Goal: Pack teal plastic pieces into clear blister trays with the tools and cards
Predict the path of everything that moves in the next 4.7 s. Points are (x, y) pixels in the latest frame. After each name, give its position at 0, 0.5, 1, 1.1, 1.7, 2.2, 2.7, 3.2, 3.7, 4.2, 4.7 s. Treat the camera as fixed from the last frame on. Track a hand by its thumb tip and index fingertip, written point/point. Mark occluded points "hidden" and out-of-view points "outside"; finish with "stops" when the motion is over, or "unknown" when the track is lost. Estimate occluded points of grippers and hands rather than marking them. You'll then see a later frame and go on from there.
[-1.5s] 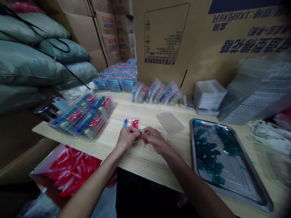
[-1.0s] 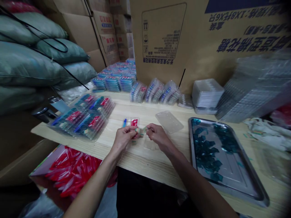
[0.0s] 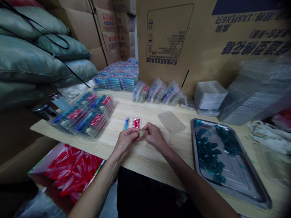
small pale green packet: (141, 133) (138, 130) (136, 127) (133, 127) (134, 131) (136, 134) (135, 133) (138, 126) stops
small pale green packet: (144, 129) (142, 128) (144, 135) (144, 135) hidden hidden hidden hidden hidden hidden hidden
left hand: (142, 133)/(140, 130) (138, 129)/(136, 127) (136, 127)/(133, 123) (135, 128)/(133, 125) (134, 134)/(137, 134) (136, 144)/(137, 146) (136, 143)/(136, 142) (135, 143)/(136, 143) (133, 132)/(136, 132) (156, 147)/(158, 139) (143, 127)/(143, 117)
right hand: (145, 133)/(143, 132) (146, 129)/(144, 128) (146, 131)/(142, 128) (148, 136)/(144, 133) (148, 132)/(146, 132) (139, 133)/(137, 131) (141, 137)/(137, 138) (152, 132)/(144, 130) (178, 142)/(169, 141) (218, 157)/(215, 145) (221, 152)/(217, 148)

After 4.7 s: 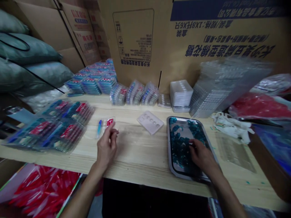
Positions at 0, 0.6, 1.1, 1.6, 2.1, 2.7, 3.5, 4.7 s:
teal plastic piece: hidden (162, 145) (140, 140) (141, 139) (137, 139) (137, 139) (139, 144) (138, 145)
teal plastic piece: hidden hidden (152, 146) (143, 147) (143, 151) (142, 151) (142, 151) (147, 151)
left hand: (115, 136)/(116, 125) (164, 148)/(164, 140) (140, 141)/(139, 135) (141, 139)/(139, 138) (138, 138)/(136, 137) (138, 139)/(135, 136) (140, 142)/(137, 140) (138, 145)/(139, 143)
right hand: (190, 147)/(187, 143) (168, 149)/(163, 146) (152, 148)/(152, 147) (144, 145)/(139, 138) (144, 148)/(137, 138) (143, 149)/(137, 142) (141, 146)/(142, 147) (144, 147)/(144, 148)

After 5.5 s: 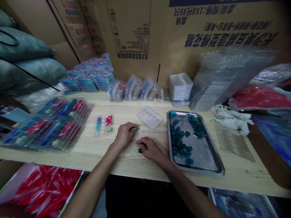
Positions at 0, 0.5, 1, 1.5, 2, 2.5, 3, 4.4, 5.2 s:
clear blister tray for teal pieces: (134, 142) (137, 142) (136, 138) (136, 138) (136, 138) (136, 138) (136, 138) (136, 138) (139, 138)
teal plastic piece: (140, 150) (144, 144) (145, 133) (139, 132) (143, 138) (132, 129) (137, 130) (140, 127) (140, 127)
left hand: (134, 128)/(138, 126) (135, 131)/(138, 125) (147, 134)/(145, 131) (138, 133)/(136, 129) (143, 139)/(142, 135) (132, 129)/(133, 127) (136, 131)/(140, 128) (133, 131)/(137, 130) (139, 135)/(142, 134)
right hand: (141, 146)/(136, 145) (142, 139)/(139, 138) (149, 130)/(146, 129) (147, 134)/(145, 129) (147, 139)/(143, 138) (143, 144)/(138, 143) (141, 141)/(140, 138) (177, 138)/(175, 129) (187, 130)/(185, 126)

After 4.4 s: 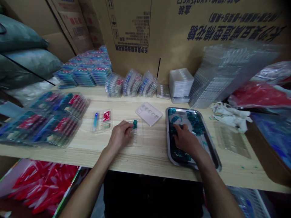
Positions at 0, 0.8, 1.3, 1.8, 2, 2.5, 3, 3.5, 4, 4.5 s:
teal plastic piece: hidden hidden hidden (158, 131) (156, 130) (158, 132) (156, 135) (146, 133) (140, 131) (133, 129)
left hand: (131, 127)/(135, 126) (137, 131)/(141, 130) (167, 130)/(165, 127) (160, 131)/(157, 125) (159, 132)/(156, 124) (160, 132)/(159, 128) (159, 135)/(162, 130) (141, 130)/(139, 126) (147, 135)/(149, 137) (133, 131)/(136, 126)
right hand: (175, 134)/(174, 126) (186, 127)/(183, 123) (164, 135)/(162, 120) (160, 134)/(158, 131) (162, 131)/(160, 130) (161, 134)/(160, 133) (161, 135)/(160, 133) (184, 128)/(180, 123) (184, 129)/(181, 125) (183, 127)/(180, 126)

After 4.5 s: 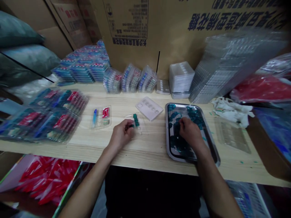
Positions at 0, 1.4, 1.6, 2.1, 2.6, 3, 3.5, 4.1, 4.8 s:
clear blister tray for teal pieces: (135, 125) (132, 120) (129, 119) (128, 118) (128, 118) (128, 118) (128, 118) (126, 119) (127, 123)
teal plastic piece: (135, 116) (135, 116) (135, 116) (135, 116) (135, 116) (135, 116) (135, 116) (135, 116) (107, 119)
teal plastic piece: (136, 120) (136, 120) (136, 120) (136, 120) (136, 120) (136, 120) (136, 120) (136, 120) (112, 121)
teal plastic piece: (137, 124) (137, 124) (137, 124) (137, 124) (137, 124) (137, 124) (137, 124) (137, 124) (119, 124)
teal plastic piece: (132, 126) (135, 124) (134, 122) (133, 118) (133, 118) (133, 118) (133, 118) (132, 121) (132, 124)
teal plastic piece: hidden hidden hidden (156, 129) (177, 122) (182, 121) (167, 126) hidden hidden
left hand: (131, 128)/(134, 123) (133, 127)/(136, 125) (134, 125)/(134, 122) (158, 127)/(156, 126) (176, 122)/(174, 117) (182, 122)/(179, 118) (169, 124)/(167, 121) (135, 124)/(137, 123) (136, 132)/(140, 131)
right hand: (182, 124)/(179, 123) (185, 129)/(181, 129) (187, 123)/(183, 125) (158, 133)/(152, 123) (181, 126)/(179, 121) (189, 124)/(184, 120) (173, 129)/(168, 125) (138, 140)/(130, 133) (142, 140)/(131, 139)

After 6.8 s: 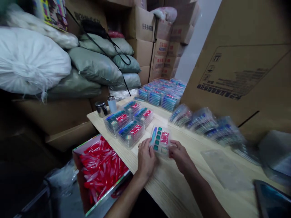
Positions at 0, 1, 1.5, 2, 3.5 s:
empty clear blister tray: (225, 170) (225, 170) (233, 156) (236, 154) outside
stack of blister trays with tools and cards: (181, 115) (181, 115) (183, 112) hidden (250, 179)
right hand: (168, 147)/(167, 141) (182, 151)/(179, 141) (232, 164)/(227, 154) (229, 161)/(232, 152) unknown

